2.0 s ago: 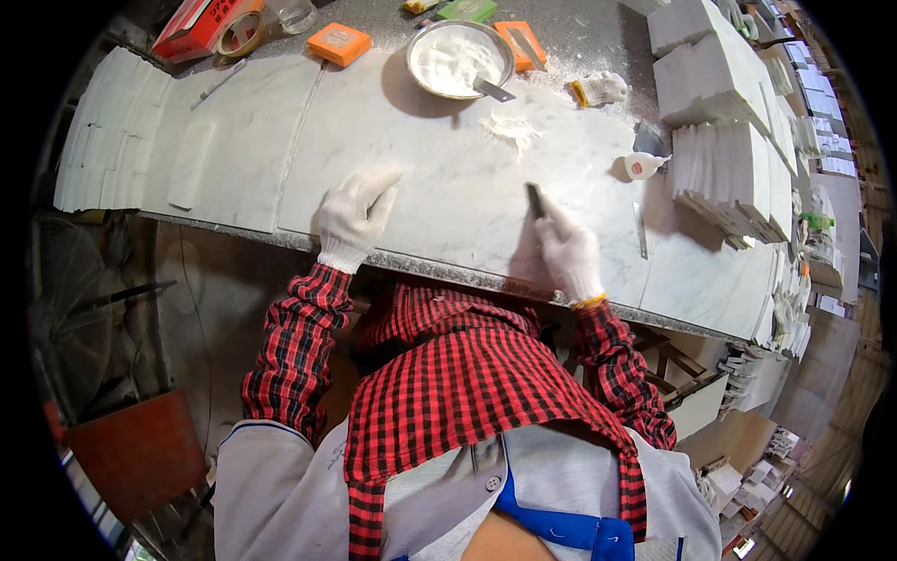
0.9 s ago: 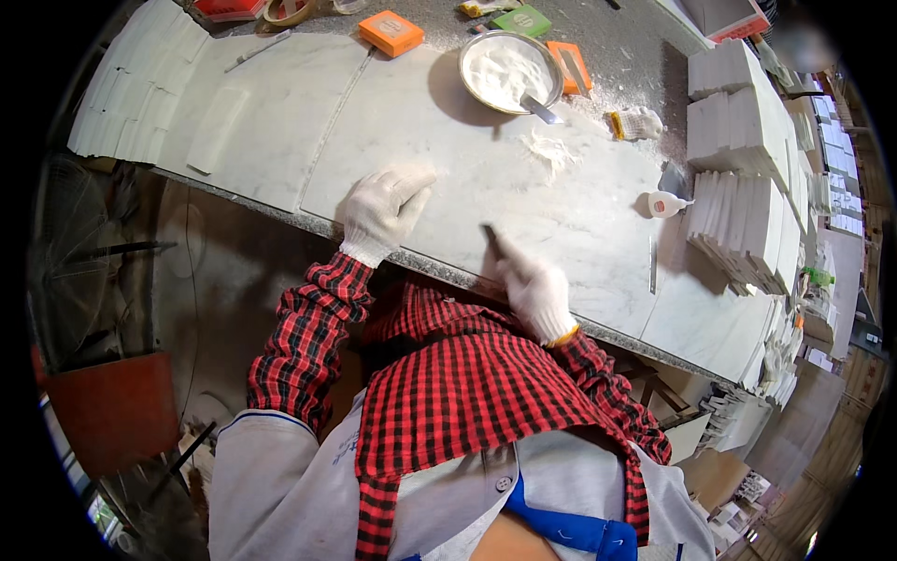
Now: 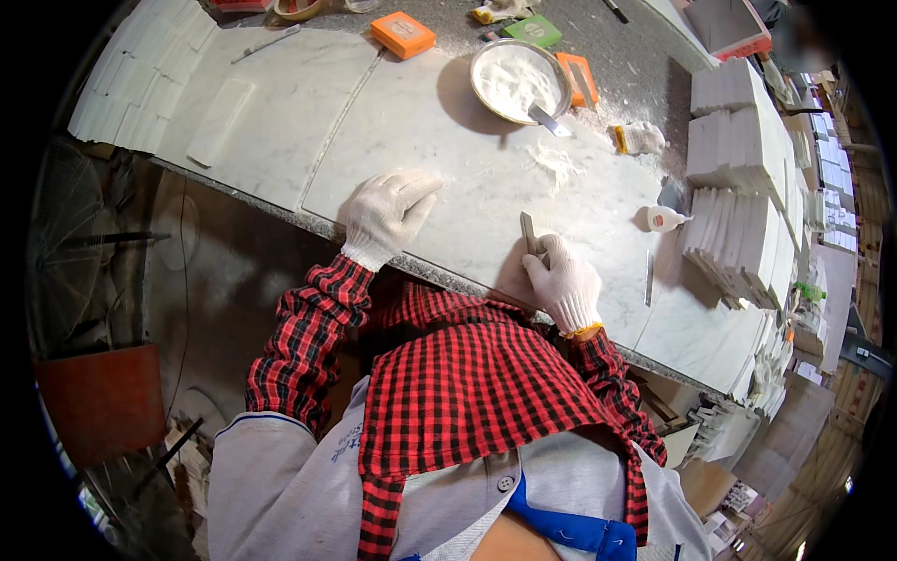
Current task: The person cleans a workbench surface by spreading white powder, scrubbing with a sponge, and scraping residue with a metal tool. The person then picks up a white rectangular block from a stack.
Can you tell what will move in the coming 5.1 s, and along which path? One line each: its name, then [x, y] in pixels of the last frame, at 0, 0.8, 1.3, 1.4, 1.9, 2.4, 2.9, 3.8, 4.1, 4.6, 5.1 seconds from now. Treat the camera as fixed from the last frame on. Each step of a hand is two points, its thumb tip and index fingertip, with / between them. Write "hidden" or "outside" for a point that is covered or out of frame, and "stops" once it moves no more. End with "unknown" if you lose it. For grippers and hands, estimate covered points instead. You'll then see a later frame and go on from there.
flat metal scraper blade: [530, 234] [516, 244] [533, 212] [517, 224] [505, 226] [481, 244] [517, 194] [520, 180] [499, 198] [497, 196] [471, 201]
left hand: [431, 196]/[436, 184] [427, 196]/[433, 184] [428, 196]/[435, 183] [430, 193]/[437, 181] [425, 196]/[432, 183] [420, 196]/[428, 182] [428, 197]/[434, 181] [421, 186]/[427, 163] stops
right hand: [529, 259]/[538, 247] [524, 252]/[526, 221] [531, 237]/[526, 209] [522, 244]/[518, 214] [513, 241]/[508, 207] [505, 250]/[491, 216] [516, 226]/[507, 195] [519, 197]/[519, 165] [498, 225]/[496, 192] [495, 216]/[497, 185] [480, 216]/[479, 189]

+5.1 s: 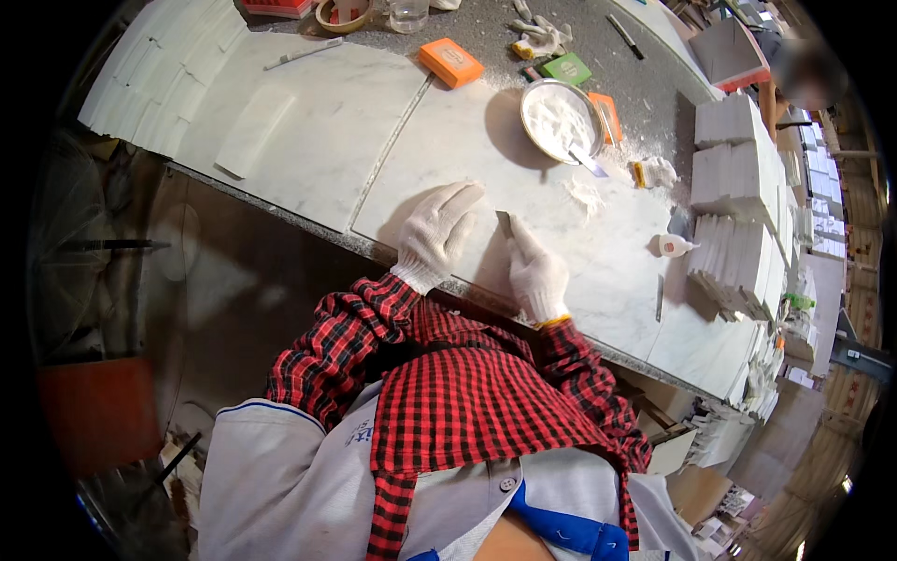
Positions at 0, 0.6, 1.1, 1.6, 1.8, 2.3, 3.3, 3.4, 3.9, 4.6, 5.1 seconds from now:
flat metal scraper blade: [506, 227] [487, 230] [591, 226] [579, 258] [546, 242] [509, 223] [504, 232] [493, 239] [495, 229] [470, 237] [502, 217]
left hand: [466, 215]/[476, 189] [468, 209]/[474, 184] [551, 269]/[549, 221] [349, 236]/[314, 210] [289, 250]/[259, 247] [321, 245]/[326, 250] [363, 256]/[357, 253] [366, 263]/[361, 259] [343, 269]/[332, 269] [322, 265]/[316, 262] [410, 203]/[406, 174]
right hand: [514, 241]/[513, 217] [502, 244]/[492, 217] [595, 245]/[600, 222] [581, 275]/[588, 252] [556, 259]/[560, 234] [520, 253]/[514, 224] [513, 254]/[506, 225] [506, 256]/[498, 228] [510, 243]/[498, 215] [496, 247]/[481, 222] [519, 232]/[508, 211]

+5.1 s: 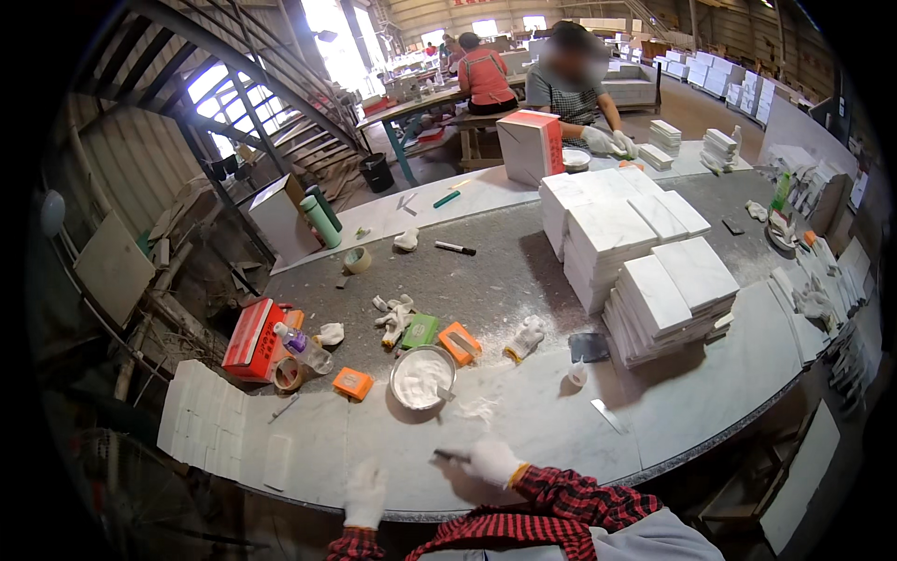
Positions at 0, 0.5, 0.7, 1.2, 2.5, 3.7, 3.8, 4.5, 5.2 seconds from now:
flat metal scraper blade: [451, 454] [515, 422] [513, 412] [531, 425] [525, 412] stops
small stack of white rectangular marble tiles: [656, 293] [656, 293] [656, 293] [656, 293] [652, 304] [409, 472] [398, 478] [337, 475] [337, 473]
left hand: [382, 478]/[373, 461] [306, 463]/[284, 456] [393, 410]/[383, 389] [639, 304]/[602, 278] [643, 283]/[620, 275] [383, 461]/[375, 445] [374, 465]/[369, 450] [330, 448]/[334, 440] [334, 446]/[336, 439]
right hand: [457, 460]/[443, 451] [521, 435]/[516, 417] [521, 423]/[519, 409] [543, 448]/[545, 432] [669, 334]/[673, 330] [464, 484]/[472, 461] [447, 489]/[454, 470] [341, 490]/[351, 491] [334, 499]/[355, 501]

